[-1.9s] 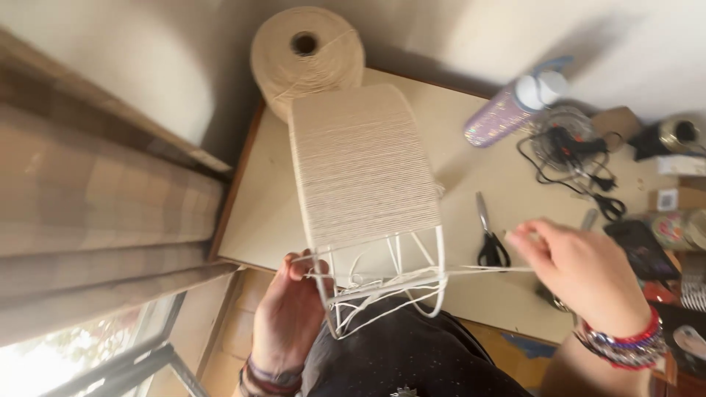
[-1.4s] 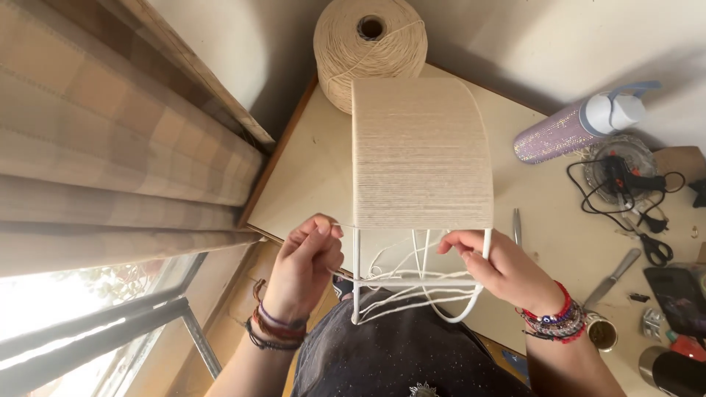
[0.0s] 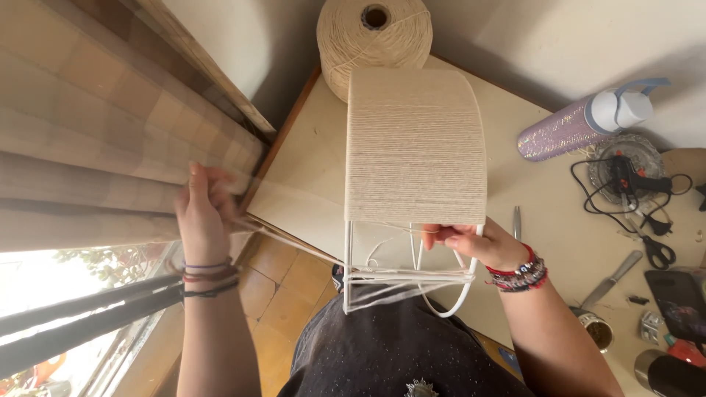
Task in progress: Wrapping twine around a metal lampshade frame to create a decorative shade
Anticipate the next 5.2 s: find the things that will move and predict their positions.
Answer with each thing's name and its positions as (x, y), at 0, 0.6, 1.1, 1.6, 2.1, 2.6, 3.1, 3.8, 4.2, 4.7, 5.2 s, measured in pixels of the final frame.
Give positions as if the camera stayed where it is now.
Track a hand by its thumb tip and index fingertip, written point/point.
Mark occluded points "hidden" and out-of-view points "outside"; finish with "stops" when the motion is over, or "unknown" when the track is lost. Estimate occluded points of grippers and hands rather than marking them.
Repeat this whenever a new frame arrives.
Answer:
twine-wrapped white metal lampshade frame: (415, 190) (415, 194) (416, 197) (413, 197) (405, 195) (405, 193) (408, 199) (404, 198) (390, 197) (393, 198) (402, 197)
left hand: (196, 164)/(229, 168) (353, 235)/(330, 215) (356, 244)/(354, 252) (347, 254)/(355, 272) (334, 251)/(342, 274) (328, 239)/(338, 261) (331, 250)/(342, 271) (330, 236)/(339, 248) (317, 245)/(330, 251) (326, 259)/(339, 266) (337, 259)/(348, 275)
right hand: (445, 244)/(419, 227) (496, 245)/(463, 236) (482, 246)/(480, 246) (424, 312)/(397, 298) (500, 267)/(500, 271) (486, 260)/(486, 250) (458, 259)/(465, 266) (462, 263)/(465, 271) (471, 212)/(470, 211) (449, 218)/(440, 196) (449, 186)/(454, 189)

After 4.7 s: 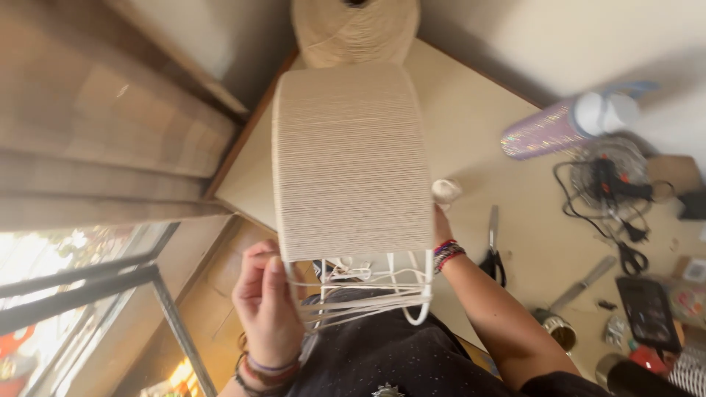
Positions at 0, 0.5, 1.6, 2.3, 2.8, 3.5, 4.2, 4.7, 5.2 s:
twine-wrapped white metal lampshade frame: (354, 201) (361, 201) (362, 207) (361, 202) (362, 203) (364, 195) (357, 163) (357, 156) (357, 156)
small ball of cream twine: (445, 193) (445, 193) (445, 193) (445, 193) (445, 193) (445, 193) (445, 193) (446, 195) (432, 288)
black binder clip: hidden hidden (447, 208) (453, 216) (447, 231) (440, 218) (423, 136) stops
left hand: (277, 262)/(290, 271) (285, 264)/(298, 282) (286, 254)/(294, 271) (285, 252)/(297, 270) (287, 256)/(303, 274) (286, 234)/(296, 255) (276, 196)/(291, 203) (284, 221)/(272, 211) (342, 322)/(347, 320)
right hand: (427, 215)/(420, 192) (429, 184)/(433, 187) (446, 216)/(435, 196) (465, 228)/(448, 197) (462, 239)/(444, 209) (459, 223)/(439, 188) (469, 205)/(457, 193) (441, 211)/(444, 179) (429, 302)/(420, 279)

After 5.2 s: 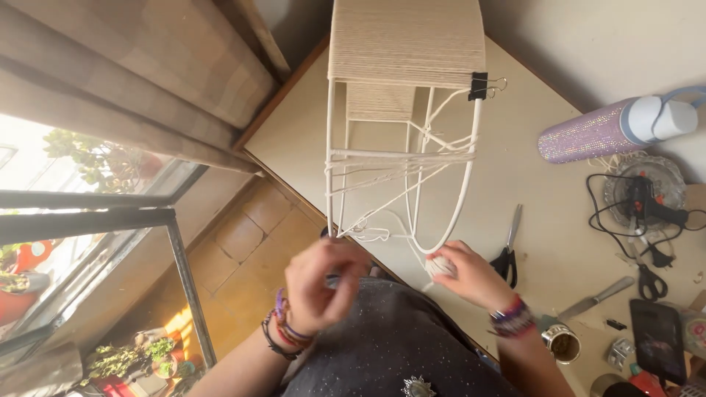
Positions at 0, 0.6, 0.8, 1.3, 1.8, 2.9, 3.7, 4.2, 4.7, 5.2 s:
small ball of cream twine: (440, 267) (466, 298) (443, 296) (393, 271) (285, 265) hidden (518, 261) (576, 278) (334, 287) (253, 239)
left hand: (359, 262)/(365, 260) (267, 285)/(274, 289) (156, 256)/(163, 256) (244, 238)/(228, 215) (215, 205)/(244, 202) (400, 90)/(385, 55) (323, 139)/(344, 129) (293, 274)/(310, 269) (241, 226)/(229, 209) (226, 255)/(273, 181)
right hand: (435, 279)/(430, 256) (483, 313)/(483, 281) (459, 312)/(458, 280) (420, 286)/(419, 251) (308, 289)/(301, 242) (480, 98)/(468, 76) (483, 306)/(490, 237) (540, 296)/(568, 234) (323, 321)/(318, 258) (260, 269)/(250, 212)

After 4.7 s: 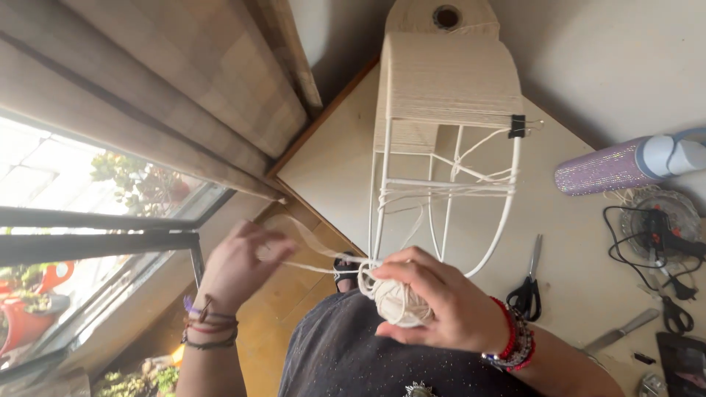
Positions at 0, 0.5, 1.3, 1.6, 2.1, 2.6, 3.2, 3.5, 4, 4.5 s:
small ball of cream twine: (402, 299) (332, 254) (490, 176) (531, 156) (574, 320) (659, 293) (387, 290) (308, 235) (346, 221) (343, 208)
left hand: (289, 247)/(275, 231) (302, 267)/(334, 204) (473, 139)/(468, 134) (468, 143)/(475, 136) (477, 255)/(537, 210) (273, 267)/(279, 279) (288, 225)/(286, 181) (323, 264)/(332, 201) (330, 243)/(368, 221) (334, 228)/(368, 200)
right hand: (381, 335)/(378, 274) (322, 283)/(322, 230) (517, 139)/(512, 117) (513, 164)/(520, 136) (573, 366)/(550, 293) (677, 319)/(651, 267) (373, 329)/(370, 263) (319, 265)/(299, 233) (588, 238)/(592, 217) (566, 194)/(567, 180)

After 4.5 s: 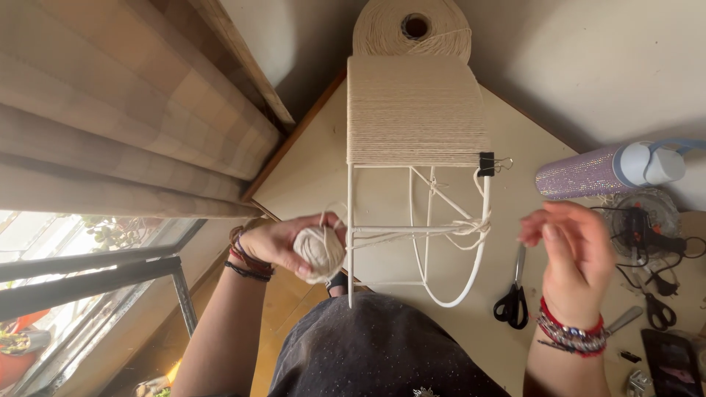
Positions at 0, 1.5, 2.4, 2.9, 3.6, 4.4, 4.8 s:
small ball of cream twine: (318, 251) outside (295, 261) (419, 275) (603, 296) (552, 286) (554, 269)
left hand: (308, 275)/(344, 238) (501, 371)/(479, 354) (292, 259)/(309, 228) (485, 178)/(488, 174) (342, 193)/(371, 178) (441, 391)/(405, 372) (442, 374)/(441, 348)
right hand: (546, 225)/(547, 208) outside/(613, 366) (315, 335)/(287, 287) (519, 191)/(519, 159) (612, 321)/(583, 273) (537, 302)/(542, 270) (560, 286)/(546, 235)

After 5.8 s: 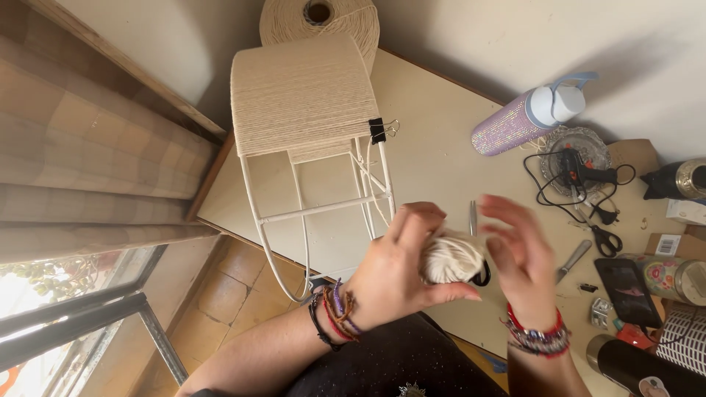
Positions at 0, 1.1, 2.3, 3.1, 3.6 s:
small ball of cream twine: (451, 259) (443, 242) (492, 271) (483, 221) (435, 214)
left hand: (472, 297)/(446, 222) (421, 243)/(424, 221) (461, 283)/(458, 269) (428, 263)/(422, 260) (385, 231)/(386, 214)
right hand: (491, 235)/(475, 215) (464, 259)/(459, 248) (518, 270)/(517, 261) (501, 234)/(501, 223) (444, 212)/(449, 211)

